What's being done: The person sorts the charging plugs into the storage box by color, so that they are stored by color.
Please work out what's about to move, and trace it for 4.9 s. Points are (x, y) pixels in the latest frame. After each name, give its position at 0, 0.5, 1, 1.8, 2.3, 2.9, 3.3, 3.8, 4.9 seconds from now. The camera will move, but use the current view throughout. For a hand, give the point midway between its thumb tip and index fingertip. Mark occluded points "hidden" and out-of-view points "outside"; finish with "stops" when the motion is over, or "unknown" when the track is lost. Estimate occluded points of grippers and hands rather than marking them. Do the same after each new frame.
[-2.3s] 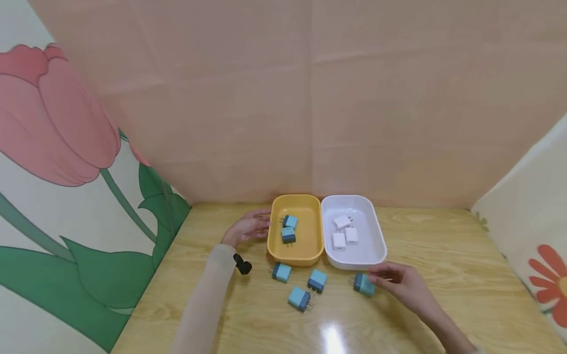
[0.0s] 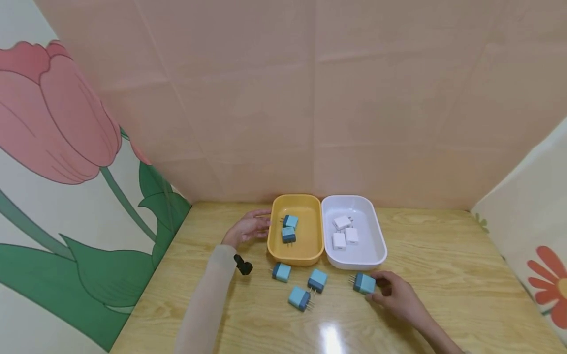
blue charging plug: (364, 284) (363, 284) (360, 286) (357, 287) (353, 284) (345, 276) (342, 271) (336, 258) (329, 240)
right hand: (380, 286) (378, 289) (376, 291) (372, 290) (369, 286) (362, 278) (359, 274) (351, 262) (344, 243)

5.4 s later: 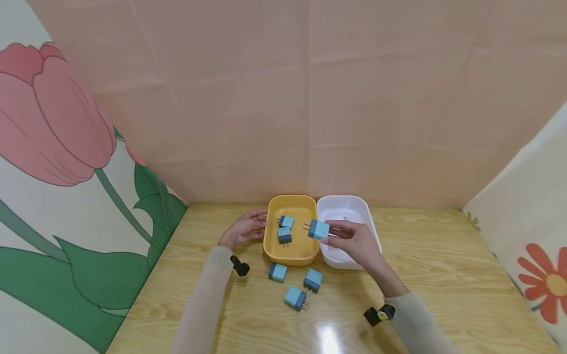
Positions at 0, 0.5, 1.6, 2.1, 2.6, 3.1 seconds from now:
blue charging plug: (319, 230) (313, 227) (308, 212) (305, 209) (303, 213) (299, 212)
right hand: (334, 232) (329, 228) (324, 213) (319, 210) (317, 213) (313, 212)

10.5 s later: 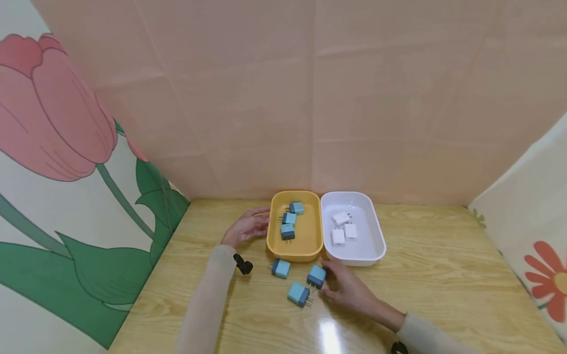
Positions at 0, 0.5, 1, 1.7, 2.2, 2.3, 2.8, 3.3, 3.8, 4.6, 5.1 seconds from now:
blue charging plug: (316, 275) (316, 276) (316, 277) (316, 276) (317, 276) (317, 276) (315, 279) (314, 280) (317, 281) (317, 274) (312, 261)
right hand: (332, 278) (330, 278) (329, 279) (328, 281) (330, 281) (331, 281) (331, 284) (331, 283) (331, 284) (330, 276) (327, 265)

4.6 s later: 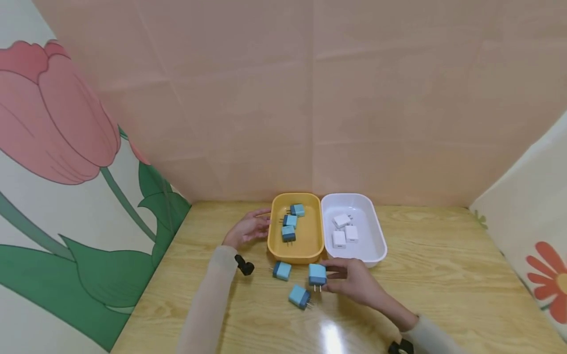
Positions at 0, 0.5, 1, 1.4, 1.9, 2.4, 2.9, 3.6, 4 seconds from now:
blue charging plug: (317, 274) (313, 261) (309, 254) (307, 247) (308, 237) (307, 227) (305, 218) (302, 216) (299, 218)
right hand: (331, 277) (327, 265) (324, 257) (321, 250) (322, 240) (321, 230) (319, 221) (315, 218) (312, 219)

